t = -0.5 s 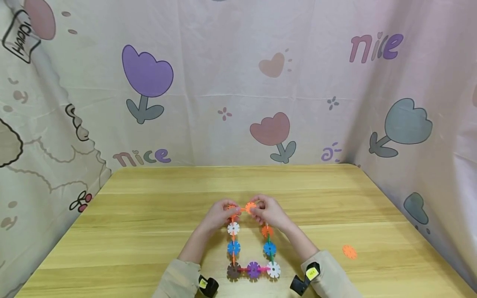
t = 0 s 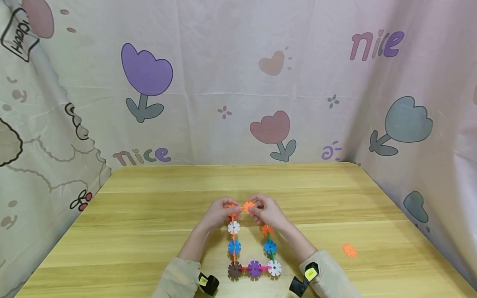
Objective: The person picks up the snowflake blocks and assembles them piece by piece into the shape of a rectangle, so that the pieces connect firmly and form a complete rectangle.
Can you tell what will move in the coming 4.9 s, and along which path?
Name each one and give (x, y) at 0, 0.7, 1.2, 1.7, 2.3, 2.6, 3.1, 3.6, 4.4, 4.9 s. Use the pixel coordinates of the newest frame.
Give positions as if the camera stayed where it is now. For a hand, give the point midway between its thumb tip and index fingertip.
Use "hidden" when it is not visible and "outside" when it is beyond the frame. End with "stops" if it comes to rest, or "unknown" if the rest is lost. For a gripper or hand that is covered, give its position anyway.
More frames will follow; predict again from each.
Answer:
orange snowflake block: (350, 250) (350, 250) (350, 250) (350, 250) (350, 250) (350, 250) (347, 249) (356, 259) (356, 255) (346, 246)
right hand: (243, 208) (243, 211) (260, 203) (298, 207) (340, 227) (347, 243) (341, 251) (342, 254) (351, 259) (340, 250)

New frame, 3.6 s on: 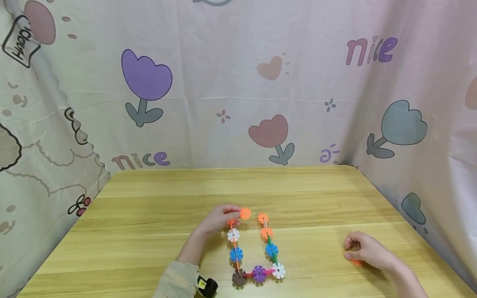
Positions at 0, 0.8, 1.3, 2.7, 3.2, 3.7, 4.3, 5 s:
orange snowflake block: (356, 261) (355, 257) (345, 248) (262, 210) (255, 211) (253, 211) stops
right hand: (342, 256) (351, 261) (340, 253) (256, 209) (250, 210) (247, 213) stops

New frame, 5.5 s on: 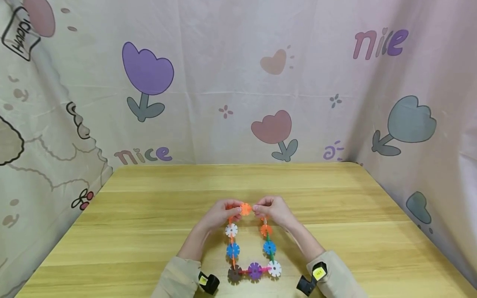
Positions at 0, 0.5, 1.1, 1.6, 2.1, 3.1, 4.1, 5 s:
multicolored snowflake block frame: (250, 243) (251, 244) (251, 244) (251, 241) (251, 241) (247, 241) (249, 240) (245, 230)
orange snowflake block: (246, 209) (245, 210) (245, 210) (245, 210) (246, 209) (243, 209) (244, 209) (236, 201)
orange snowflake block: (253, 208) (254, 208) (253, 208) (254, 208) (254, 208) (251, 207) (252, 208) (243, 199)
left hand: (239, 210) (240, 209) (239, 210) (238, 209) (239, 209) (236, 210) (237, 210) (227, 203)
right hand: (249, 211) (254, 206) (258, 218) (262, 210) (259, 207) (256, 208) (257, 207) (261, 247)

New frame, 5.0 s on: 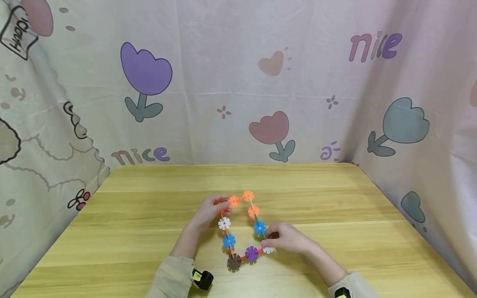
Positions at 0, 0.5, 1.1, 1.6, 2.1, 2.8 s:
multicolored snowflake block frame: (243, 229) (245, 222) (248, 212) stops
orange snowflake block: (234, 201) (228, 200) (225, 206) (225, 211) stops
orange snowflake block: (241, 199) (234, 195) (227, 198) (225, 204) stops
left hand: (225, 203) (221, 202) (222, 205) (222, 211) (221, 215) (199, 202)
right hand: (260, 246) (263, 225) (269, 202) (264, 197) (262, 202) (285, 196)

